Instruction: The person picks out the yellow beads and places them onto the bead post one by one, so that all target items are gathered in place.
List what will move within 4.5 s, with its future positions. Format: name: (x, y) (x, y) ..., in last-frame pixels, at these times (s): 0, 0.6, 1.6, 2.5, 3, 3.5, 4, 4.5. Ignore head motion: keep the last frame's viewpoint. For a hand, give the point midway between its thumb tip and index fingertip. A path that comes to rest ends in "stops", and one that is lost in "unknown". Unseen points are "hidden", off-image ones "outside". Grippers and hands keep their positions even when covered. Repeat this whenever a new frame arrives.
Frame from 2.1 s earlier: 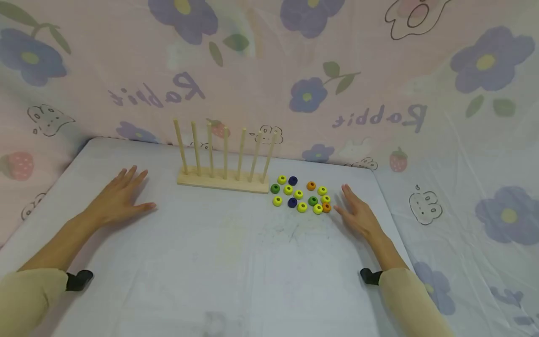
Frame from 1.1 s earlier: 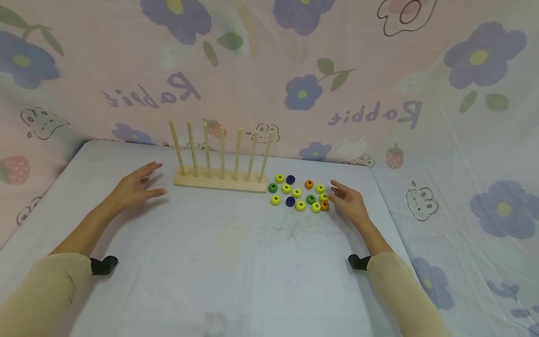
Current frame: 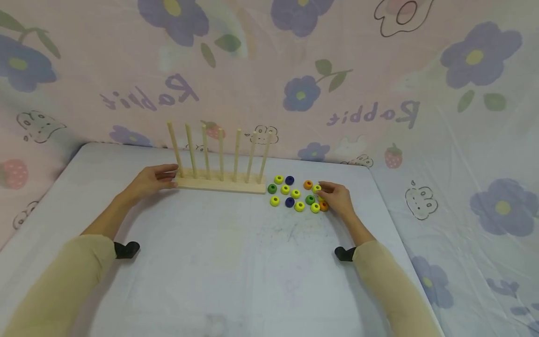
yellow bead: (317, 188) (316, 188) (319, 180) (318, 158) (309, 145) (297, 135) (282, 124) (263, 119)
right hand: (322, 187) (320, 188) (322, 180) (320, 158) (311, 144) (299, 134) (284, 123) (264, 118)

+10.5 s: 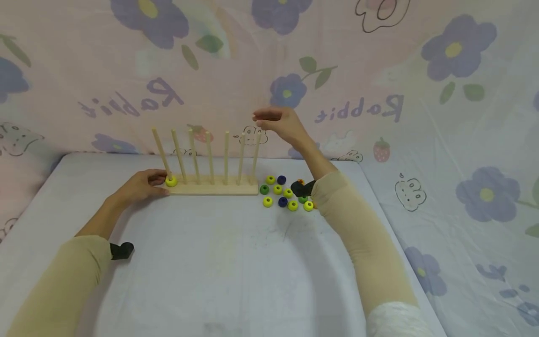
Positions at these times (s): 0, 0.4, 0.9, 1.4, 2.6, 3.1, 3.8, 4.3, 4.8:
yellow bead: hidden hidden (315, 195) (315, 195) (315, 195) (315, 195) (315, 195) (315, 193) (316, 184)
right hand: (257, 118) (274, 124) (293, 139) (308, 155) (325, 188) (322, 195) (318, 195) (319, 193) (319, 184)

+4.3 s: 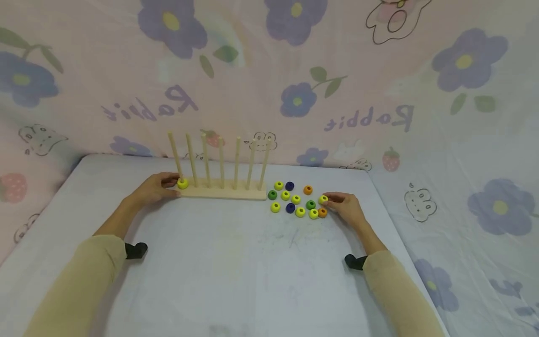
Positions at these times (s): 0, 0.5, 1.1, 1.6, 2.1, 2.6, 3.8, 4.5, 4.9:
yellow bead: (323, 199) (325, 190) (319, 177) (312, 166) (302, 153) (290, 141) (249, 125) (223, 123) (211, 123)
right hand: (327, 199) (328, 190) (322, 177) (315, 165) (305, 153) (293, 140) (250, 124) (223, 122) (212, 122)

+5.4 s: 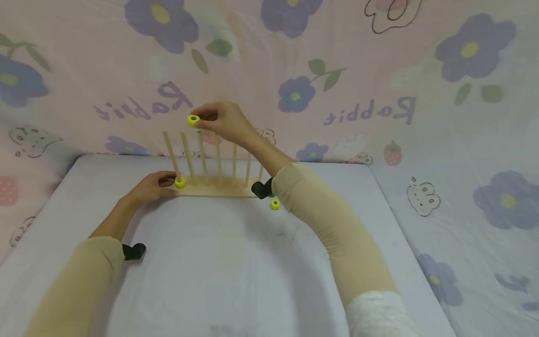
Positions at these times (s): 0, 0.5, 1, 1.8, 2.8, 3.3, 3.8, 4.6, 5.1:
yellow bead: (194, 120) (179, 123) (168, 123) (163, 129) (180, 178) stops
right hand: (191, 119) (179, 123) (167, 122) (162, 129) (171, 121) (198, 116) (220, 118) (252, 123) (271, 131)

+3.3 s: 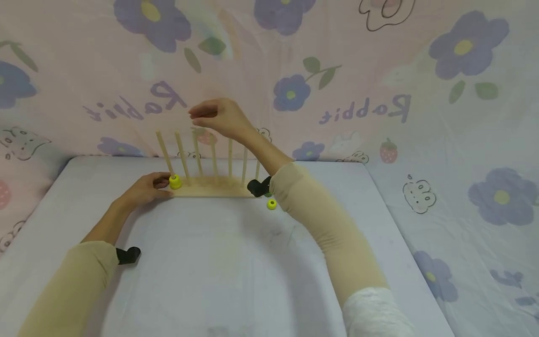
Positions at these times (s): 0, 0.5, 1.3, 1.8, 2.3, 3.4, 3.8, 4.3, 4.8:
right hand: (191, 116) (214, 118) (247, 123) (266, 130) (284, 146) (310, 180) (317, 194) (321, 208) (321, 213)

